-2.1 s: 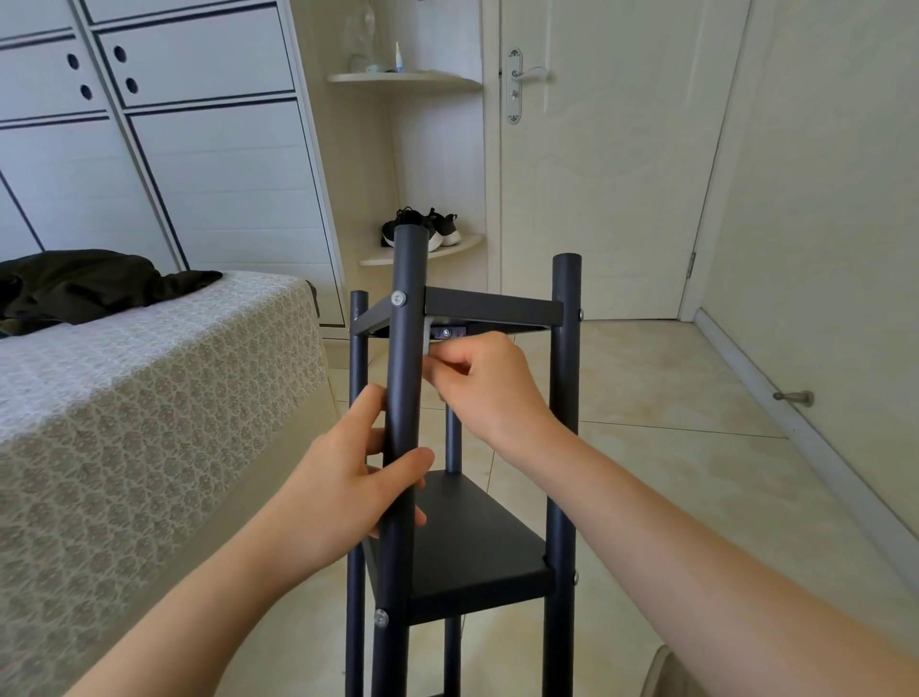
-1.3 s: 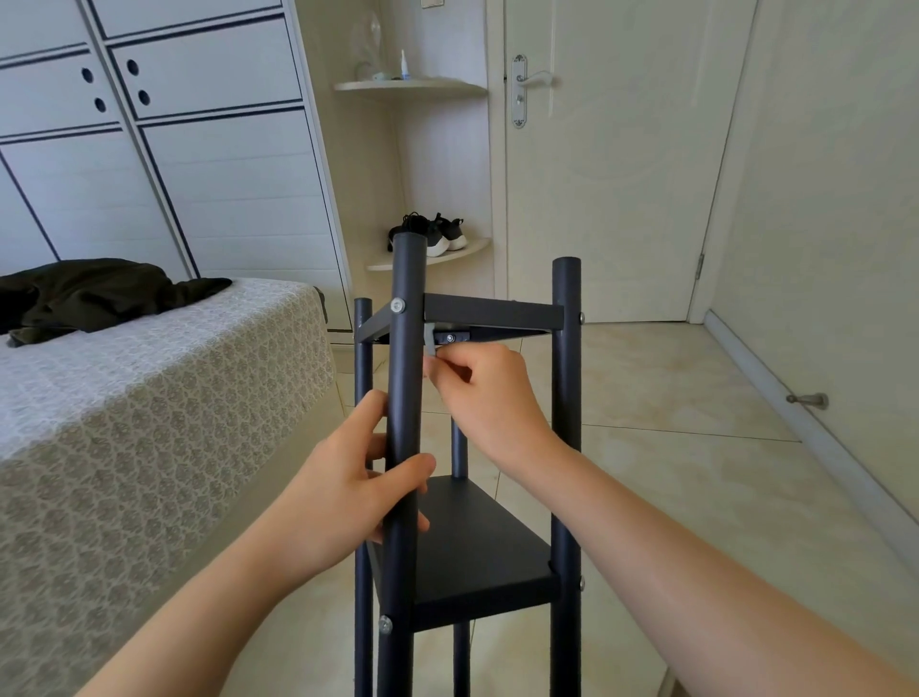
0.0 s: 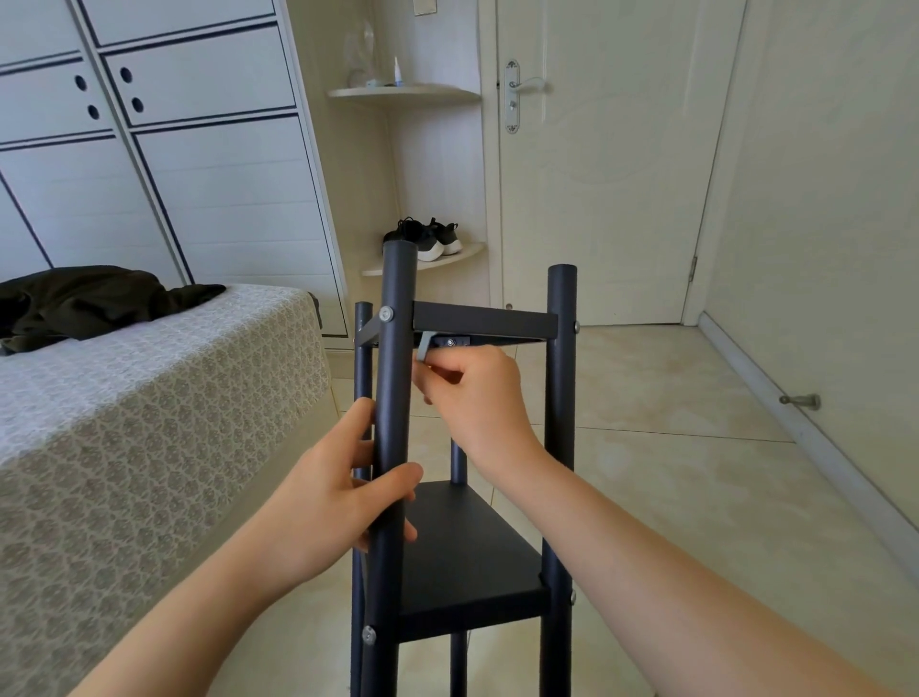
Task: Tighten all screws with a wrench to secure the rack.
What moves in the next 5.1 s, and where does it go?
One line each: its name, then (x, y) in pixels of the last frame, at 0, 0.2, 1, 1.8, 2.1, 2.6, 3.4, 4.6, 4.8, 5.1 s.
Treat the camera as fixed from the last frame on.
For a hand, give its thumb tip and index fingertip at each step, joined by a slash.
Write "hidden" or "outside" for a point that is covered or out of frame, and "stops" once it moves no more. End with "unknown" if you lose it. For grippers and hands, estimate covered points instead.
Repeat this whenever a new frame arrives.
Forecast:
black metal shelf rack: (457, 556) (456, 555) (457, 552) (451, 554) (451, 554) (450, 551) (448, 549) (464, 525) (476, 527) (481, 529)
small silver wrench: (422, 351) (415, 347) (448, 352) (424, 353) (413, 350) (417, 352) (548, 380) (559, 360) (560, 352) (556, 358)
left hand: (413, 465)/(399, 426) (413, 464)/(397, 428) (418, 461)/(402, 425) (410, 465)/(400, 416) (407, 466)/(394, 417) (406, 463)/(393, 423) (406, 451)/(393, 433) (406, 426)/(395, 405) (413, 422)/(401, 399) (416, 427)/(406, 405)
right hand: (410, 355)/(410, 384) (406, 350)/(404, 382) (443, 367)/(438, 396) (403, 362)/(424, 405) (397, 357)/(403, 391) (404, 358)/(407, 402) (541, 405)/(529, 419) (548, 385)/(531, 393) (547, 379)/(529, 387) (543, 387)/(525, 396)

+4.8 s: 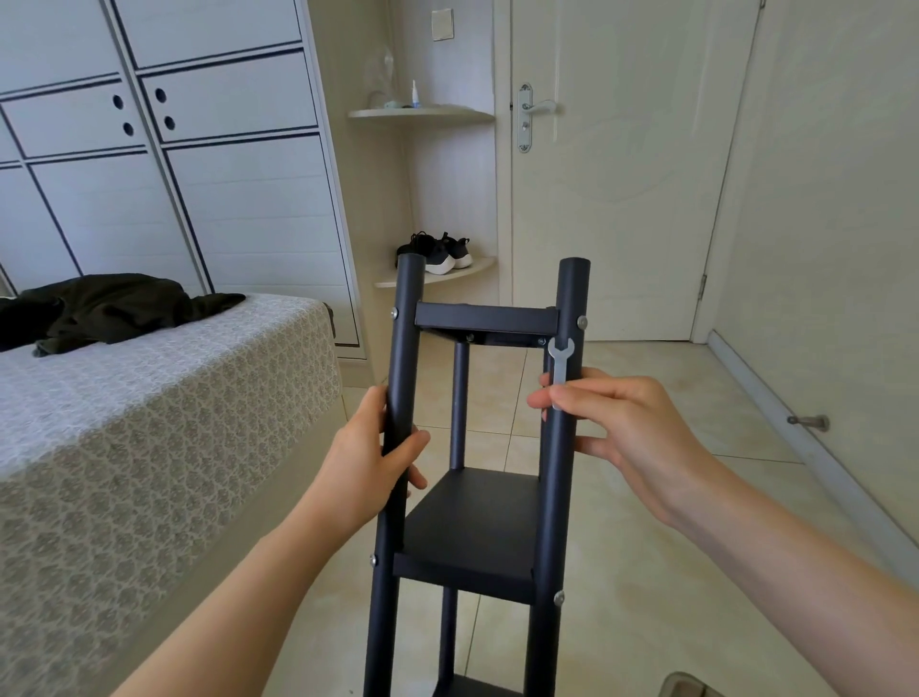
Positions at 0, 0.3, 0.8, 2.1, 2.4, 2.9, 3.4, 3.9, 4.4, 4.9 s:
black metal shelf rack: (478, 529) (483, 531) (479, 533) (479, 523) (474, 526) (471, 528) (469, 528) (461, 529) stops
small silver wrench: (560, 366) (556, 372) (533, 356) (480, 365) (492, 365) (500, 379) (463, 373) (443, 363) (435, 362) (435, 361)
left hand: (422, 429)/(411, 407) (424, 434)/(416, 413) (403, 433)/(390, 389) (484, 445)/(488, 433) (478, 442)/(479, 437) (471, 443)/(467, 443) (449, 435)/(444, 435) (430, 437)/(418, 441) stops
right hand: (547, 392)/(531, 399) (544, 399)/(526, 407) (526, 386)/(503, 389) (475, 390)/(449, 393) (483, 389)/(458, 397) (486, 403)/(474, 408) (456, 392)/(439, 404) (434, 373)/(421, 392) (425, 369)/(422, 401) (420, 372)/(413, 384)

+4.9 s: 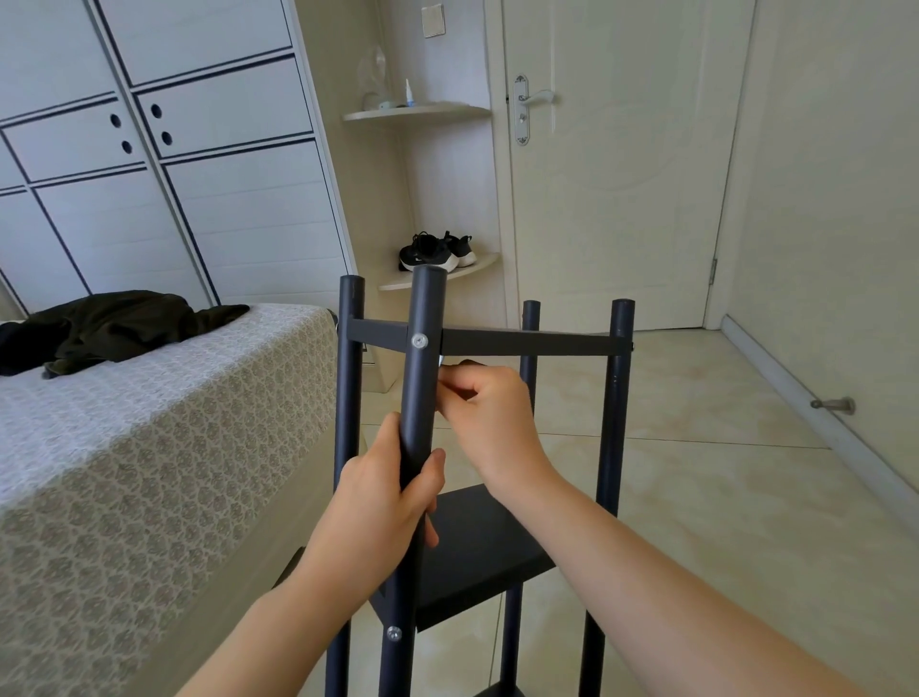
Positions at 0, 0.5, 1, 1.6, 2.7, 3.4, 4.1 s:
small silver wrench: (441, 365) (436, 365) (441, 374) (439, 374) (413, 369) (431, 385) (418, 374)
left hand: (436, 451)/(428, 450) (428, 452)/(420, 453) (423, 450)/(415, 451) (415, 453)/(401, 461) (404, 457)/(388, 464) (404, 452)/(395, 458) (404, 454)/(395, 459)
right hand: (426, 377)/(419, 390) (422, 372)/(415, 394) (426, 386)/(418, 406) (421, 382)/(437, 423) (402, 371)/(395, 394) (417, 408)/(415, 442) (401, 384)/(414, 422)

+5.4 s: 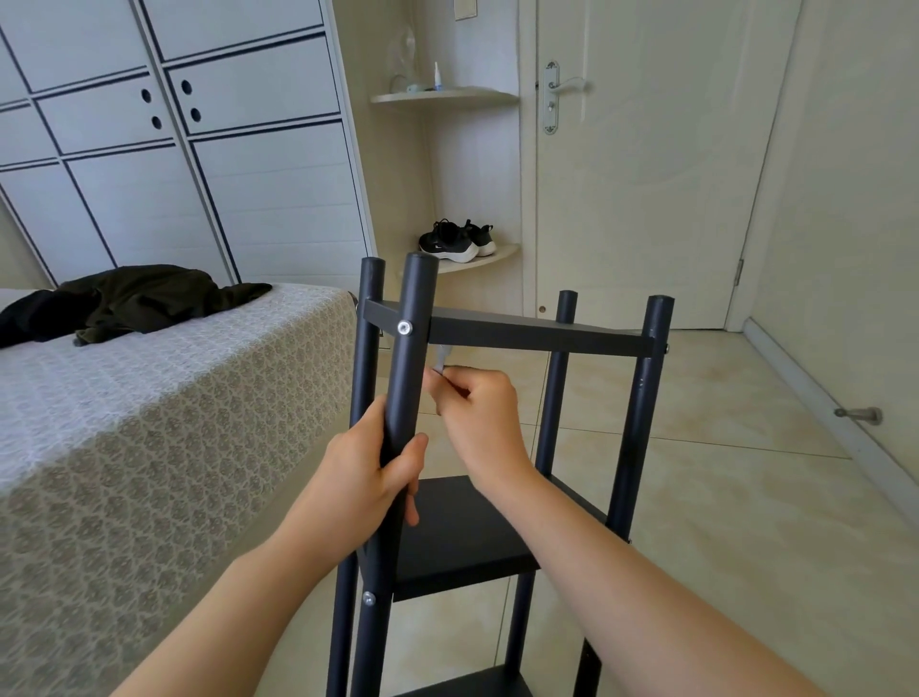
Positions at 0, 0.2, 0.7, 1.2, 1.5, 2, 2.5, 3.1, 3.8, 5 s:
black metal shelf rack: (478, 530) (476, 529) (491, 528) (494, 525) (486, 517) (481, 505) (487, 512) (491, 533) (494, 542) (519, 560)
small silver wrench: (439, 361) (470, 375) (608, 385) (654, 380) (653, 383) (650, 403) (645, 380) (615, 377) (597, 374) (552, 374)
left hand: (421, 437)/(409, 442) (422, 434)/(417, 435) (428, 432)/(418, 440) (422, 428)/(410, 437) (411, 413)/(396, 426) (380, 419)/(368, 403) (369, 433)/(357, 418) (362, 451)/(342, 432) (462, 457)/(457, 420) (543, 473)/(540, 457)
right hand: (424, 366)/(433, 414) (448, 390)/(456, 419) (590, 395)/(578, 415) (617, 397)/(614, 402) (617, 400)/(616, 407) (622, 418)/(614, 425) (619, 397)/(606, 403) (585, 399)/(573, 406) (562, 395)/(558, 420) (520, 396)/(497, 411)

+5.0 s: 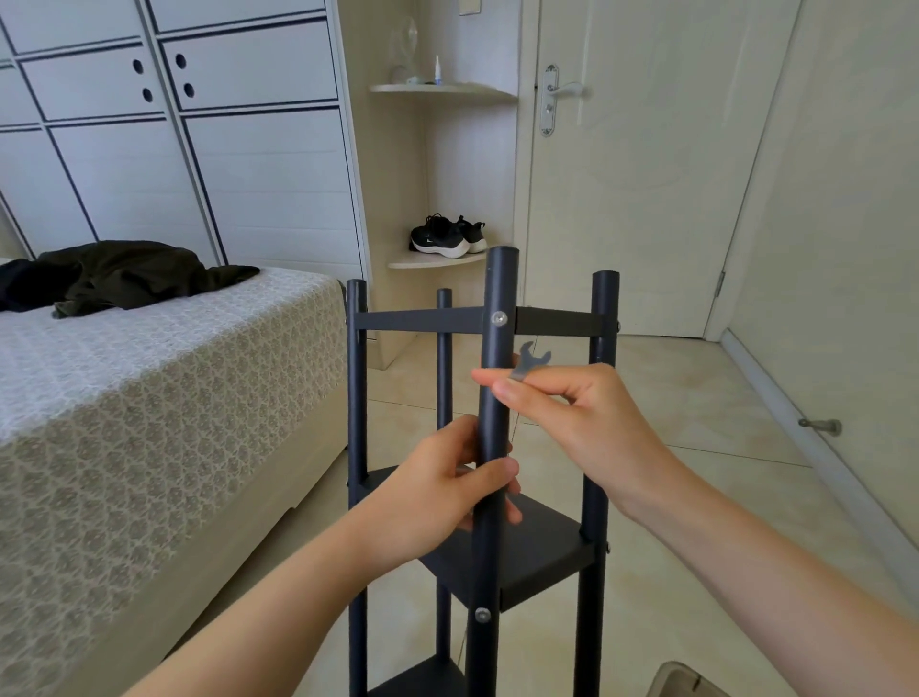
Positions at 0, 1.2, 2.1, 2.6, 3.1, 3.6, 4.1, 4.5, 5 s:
small silver wrench: (526, 365) (521, 371) (481, 349) (470, 343) (457, 345) (445, 345) (445, 342) (458, 345) (466, 348)
left hand: (514, 459)/(512, 445) (470, 408)/(467, 420) (454, 412)/(443, 425) (457, 416)/(440, 425) (447, 417)/(437, 421) (438, 418)/(429, 424) stops
right hand: (495, 385)/(472, 397) (512, 388)/(489, 408) (475, 358)/(471, 413) (468, 349)/(471, 404) (443, 354)/(443, 396) (430, 356)/(434, 387) (431, 346)/(449, 382) (441, 350)/(450, 398) (453, 357)/(479, 406)

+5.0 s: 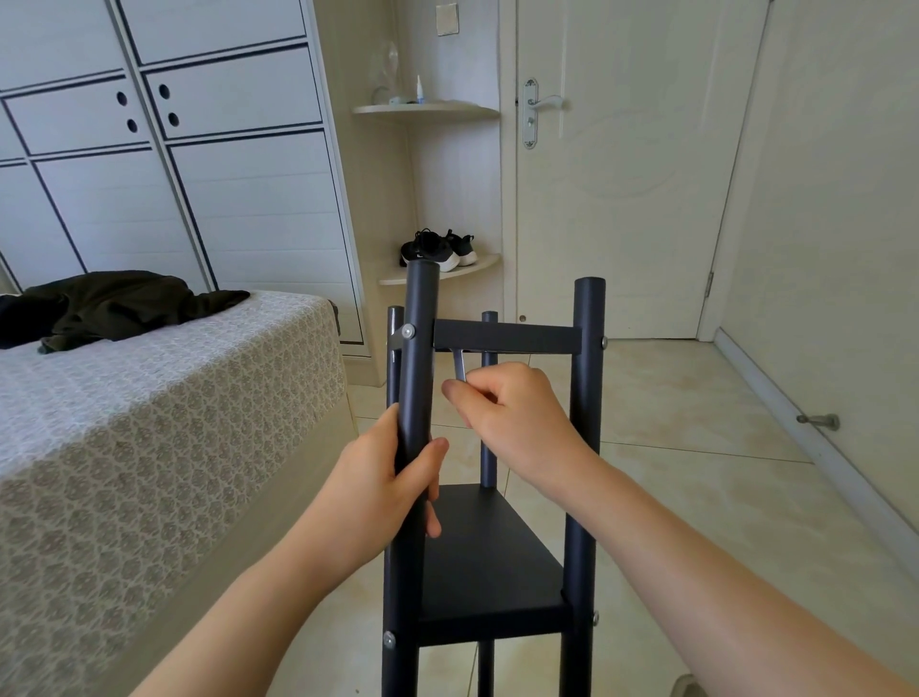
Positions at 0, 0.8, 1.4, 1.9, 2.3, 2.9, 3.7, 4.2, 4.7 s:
small silver wrench: (459, 368) (433, 363) (428, 367) (458, 371) (451, 366) (436, 366) (456, 380) (577, 365) (600, 362)
right hand: (446, 377)/(475, 426) (422, 371)/(433, 407) (417, 379)/(428, 425) (445, 384)/(474, 430) (433, 374)/(458, 421) (424, 372)/(435, 408) (441, 396)/(449, 430) (553, 393)/(554, 436) (562, 381)/(540, 404)

